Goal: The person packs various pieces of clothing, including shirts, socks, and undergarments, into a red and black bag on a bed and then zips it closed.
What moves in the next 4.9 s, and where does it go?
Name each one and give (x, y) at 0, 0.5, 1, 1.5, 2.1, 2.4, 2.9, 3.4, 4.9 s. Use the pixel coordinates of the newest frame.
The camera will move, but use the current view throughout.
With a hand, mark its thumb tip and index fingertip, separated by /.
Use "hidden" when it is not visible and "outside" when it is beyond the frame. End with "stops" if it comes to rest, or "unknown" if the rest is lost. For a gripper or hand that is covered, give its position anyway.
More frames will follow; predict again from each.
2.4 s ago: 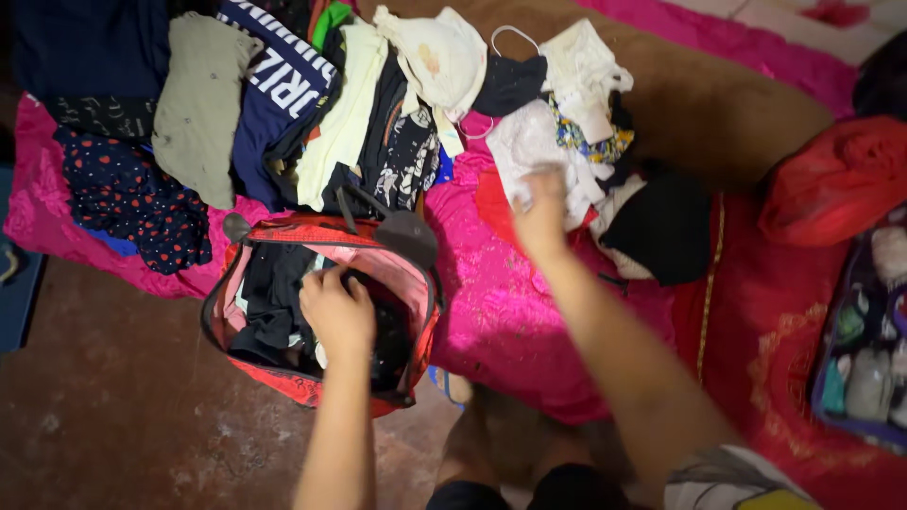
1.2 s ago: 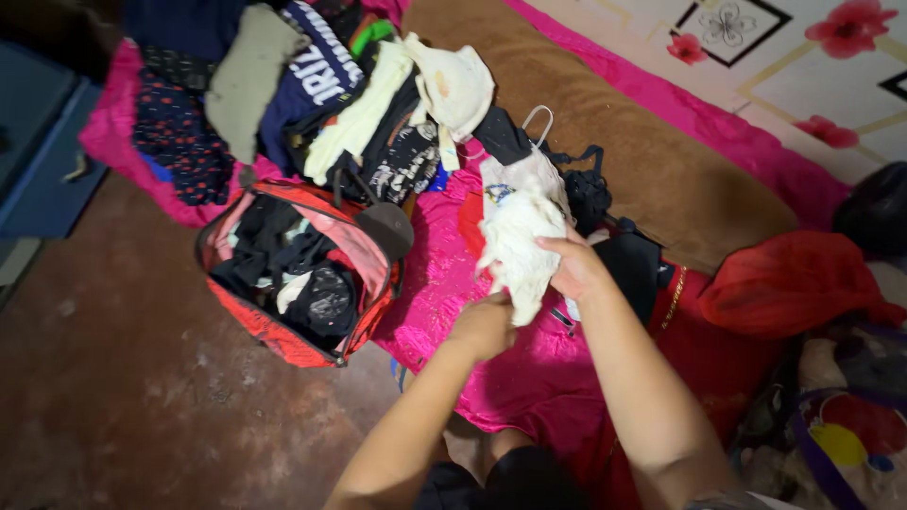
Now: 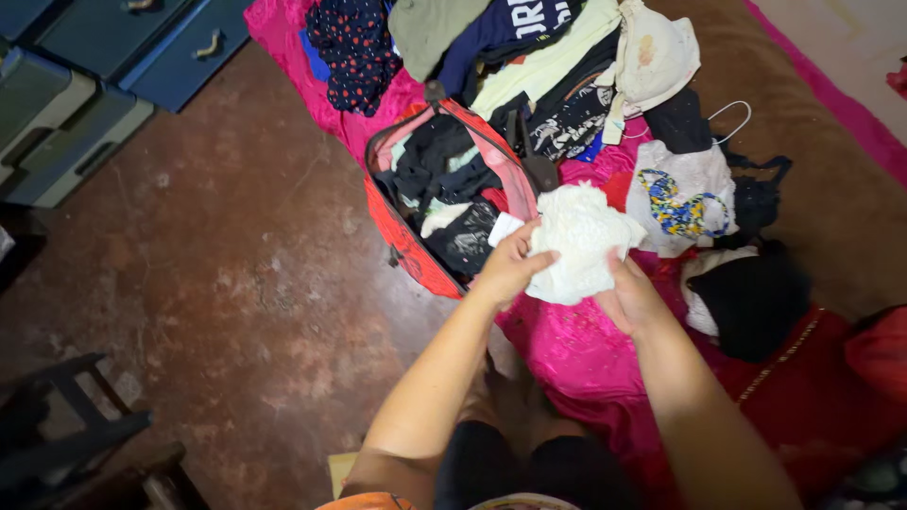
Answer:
white lace undergarment: (578, 244) (445, 186) (427, 174) (439, 176) (421, 187) stops
cream stained bra: (655, 60) (655, 60) (655, 60) (655, 60) (714, 122) (689, 219) (636, 299) (517, 236) (475, 247)
red and black bag: (446, 195) (441, 215) stops
left hand: (558, 255)/(553, 217) (413, 159)/(414, 132) (462, 186)/(469, 155) (491, 184)/(499, 151) (593, 223)/(598, 198) (633, 245)/(620, 212) (611, 302)/(628, 270) (513, 245)/(490, 202) (501, 236)/(499, 200)
right hand: (613, 245)/(586, 221) (494, 198)/(519, 176) (517, 163)/(523, 155) (670, 143)/(698, 137) (725, 157)/(725, 154) (697, 242)/(708, 229) (694, 334)/(692, 315) (541, 267)/(538, 229) (598, 251)/(623, 230)

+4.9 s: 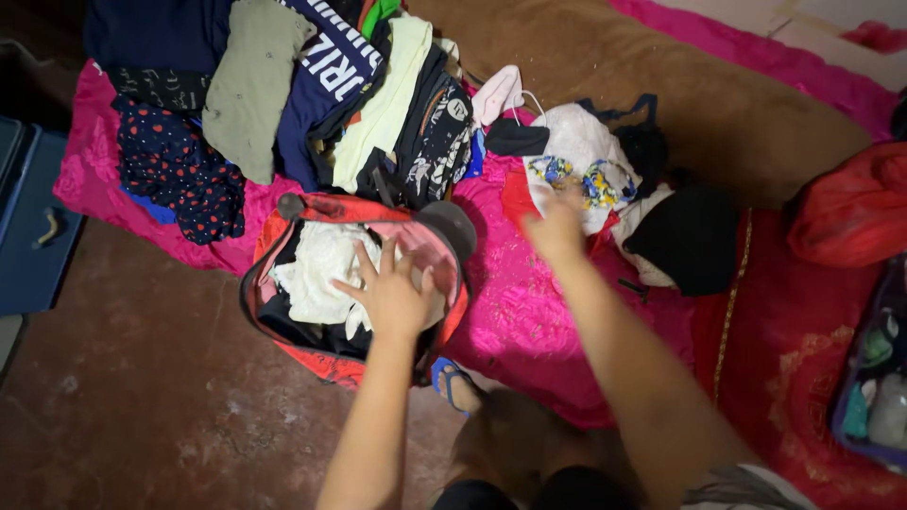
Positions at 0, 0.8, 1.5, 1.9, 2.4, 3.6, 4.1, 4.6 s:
blue and yellow floral cloth: (588, 180) (576, 290) (546, 316) (413, 352) (376, 360) (327, 260) (306, 287) (306, 287)
black face mask with white loops: (516, 137) (516, 137) (516, 137) (516, 137) (516, 137) (516, 137) (546, 156) (505, 297)
left hand: (433, 275)/(407, 243) (506, 283)/(522, 276) (554, 327)/(545, 315) (409, 360)/(420, 349) (368, 387)/(350, 356) (392, 253)/(374, 224) (490, 237)/(460, 217) (494, 293)/(483, 276)
right hand: (528, 215)/(535, 182) (601, 284)/(604, 274) (541, 273)/(538, 260) (428, 328)/(423, 297) (386, 370)/(364, 353) (513, 169)/(505, 155) (561, 188)/(556, 170) (560, 256)/(552, 225)

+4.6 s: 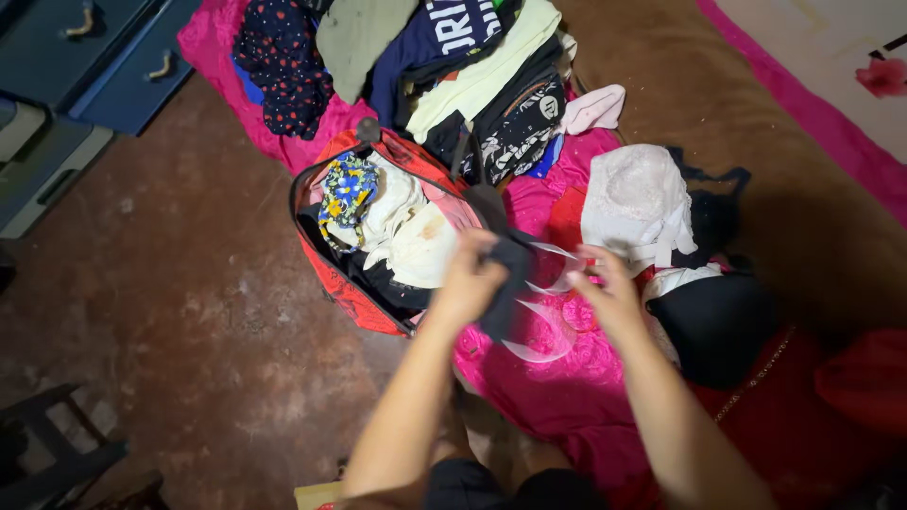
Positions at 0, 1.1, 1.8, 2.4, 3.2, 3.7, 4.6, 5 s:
black face mask with white loops: (505, 283) (359, 241) stops
pale pink knit garment: (592, 109) (592, 109) (615, 84) (602, 282) (547, 292) (567, 256) (685, 220) (699, 257)
left hand: (498, 269)/(499, 249) (514, 231)/(495, 191) (525, 250)/(516, 219) (577, 250)/(570, 228) (471, 233)/(492, 225) (440, 215)/(436, 205) (558, 172)/(546, 143) (526, 187)/(530, 174)
right hand: (573, 277)/(583, 248) (637, 173)/(652, 153) (620, 140)/(633, 123) (621, 246)/(633, 227) (620, 208)/(588, 212) (742, 133)/(715, 118) (879, 49)/(792, 52) outside/(854, 52)

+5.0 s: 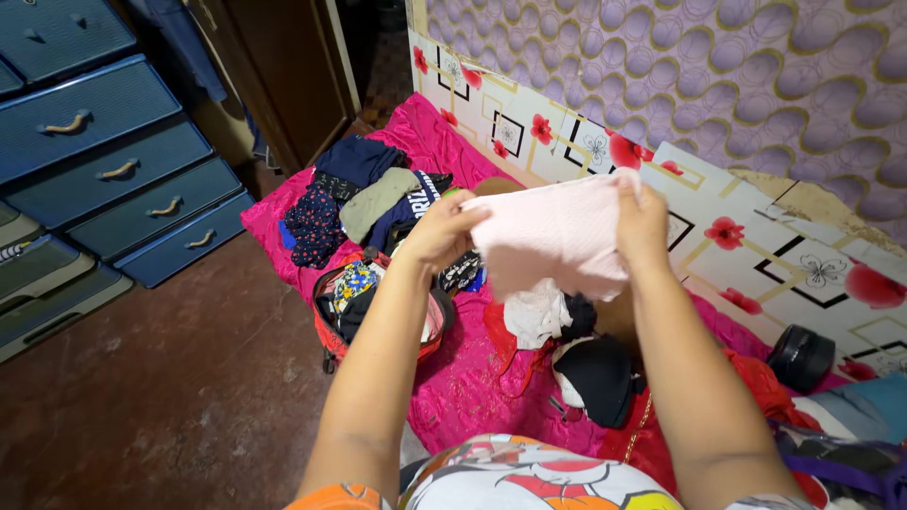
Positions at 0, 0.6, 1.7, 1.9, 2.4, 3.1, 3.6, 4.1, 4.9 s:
pale pink knit garment: (550, 234) (486, 343) (403, 327) (398, 318) (411, 322) (395, 323) stops
pale pinkish-white lace bra: (536, 313) (536, 313) (536, 313) (536, 313) (536, 313) (549, 328) (544, 337) (520, 350) (515, 339)
red and black bag: (371, 306) (371, 306) (371, 306) (378, 333) (377, 311) stops
left hand: (482, 204)/(485, 207) (469, 291)/(487, 290) (391, 326)/(390, 292) (397, 336)/(394, 296) (414, 336)/(415, 302) (444, 346)/(443, 323) (479, 391)/(482, 376) (497, 382)/(474, 347) (482, 345)/(489, 344)
right hand: (624, 179)/(610, 187) (534, 308)/(513, 307) (416, 325)/(422, 318) (444, 341)/(467, 342) (438, 316)/(438, 320) (547, 339)/(560, 332) (552, 350)/(567, 349) (544, 390)/(545, 370) (556, 347)/(526, 340)

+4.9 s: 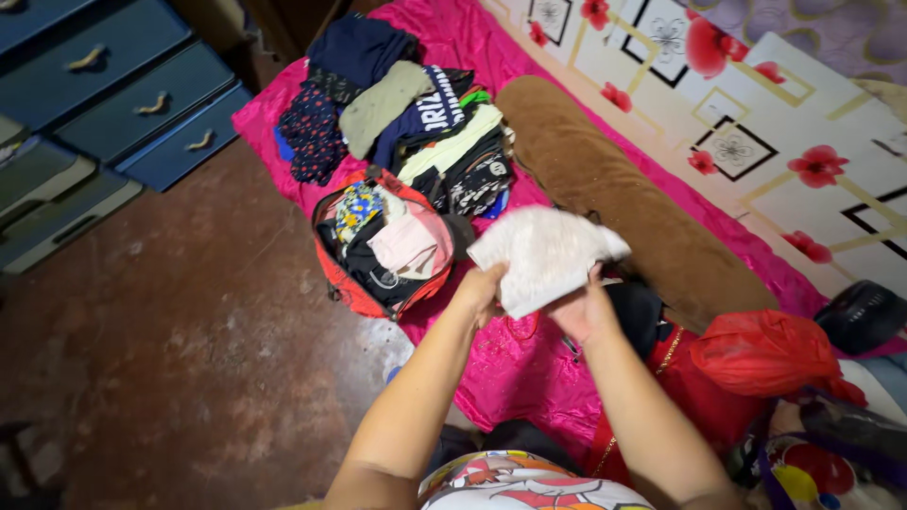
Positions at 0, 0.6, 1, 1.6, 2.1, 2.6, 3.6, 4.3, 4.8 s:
pale pinkish-white lace bra: (544, 255) (516, 264) (443, 281) (320, 216) (339, 231) (318, 224) (317, 220) (332, 239) (332, 239)
red bra: (527, 236) (527, 236) (527, 236) (527, 236) (527, 236) (527, 236) (527, 236) (527, 236) (519, 269)
black lace bra: (609, 228) (609, 228) (609, 228) (609, 228) (609, 228) (609, 228) (609, 228) (604, 237) (568, 278)
red and black bag: (385, 242) (385, 242) (385, 242) (361, 244) (330, 237) (339, 249) (357, 237) stops
left hand: (506, 261)/(513, 259) (493, 275)/(495, 256) (424, 275)/(426, 257) (280, 245)/(277, 239) (259, 235)/(257, 212) (290, 225)/(277, 199) (365, 225)/(372, 203) (509, 251)/(488, 252) (510, 294)/(509, 290)
right hand: (590, 261)/(554, 253) (564, 249)/(549, 248) (472, 255)/(457, 249) (310, 245)/(314, 201) (324, 265)/(306, 233) (370, 205)/(383, 188) (422, 242)/(439, 223) (592, 279)/(644, 269) (565, 315)/(576, 310)

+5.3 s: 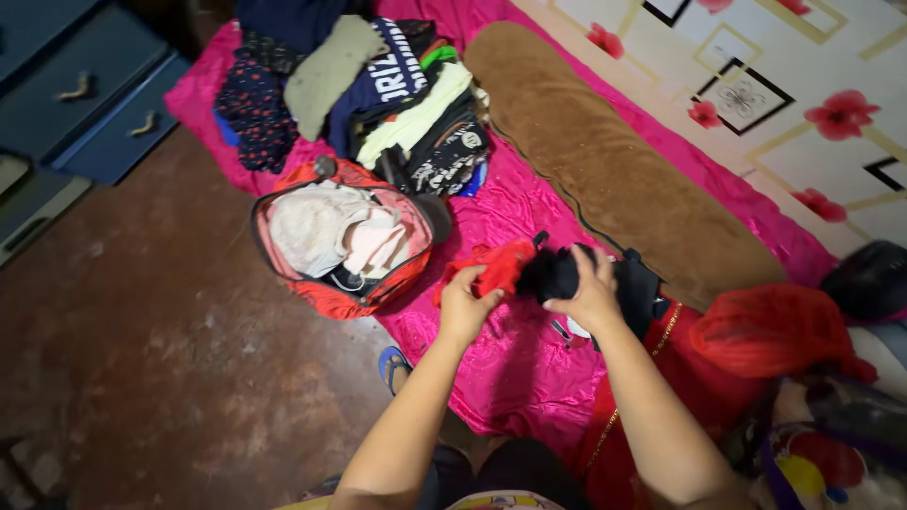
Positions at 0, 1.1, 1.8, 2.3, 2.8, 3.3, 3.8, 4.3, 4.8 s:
red bra: (489, 269) (511, 242) (477, 210) (381, 230) (317, 250) (322, 251) (321, 241) (312, 246) (312, 246)
black lace bra: (557, 273) hidden hidden (440, 247) (440, 247) (440, 247) (440, 247) (467, 271) (450, 271)
red and black bag: (346, 237) (346, 237) (346, 237) (346, 237) (322, 245) (292, 231) (299, 237) stops
left hand: (499, 291)/(483, 266) (498, 275)/(471, 220) (438, 260)/(427, 269) (311, 237)/(316, 210) (300, 230)/(311, 182) (331, 259)/(341, 230) (346, 261)/(353, 233) (352, 264)/(345, 251) (449, 304)/(428, 252)
right hand: (551, 302)/(574, 243) (519, 224)/(527, 171) (461, 234)/(468, 197) (433, 216)/(424, 212) (396, 259)/(401, 260) (351, 252)/(353, 252) (390, 266)/(396, 262) (489, 288)/(497, 274) (494, 267)/(488, 241)

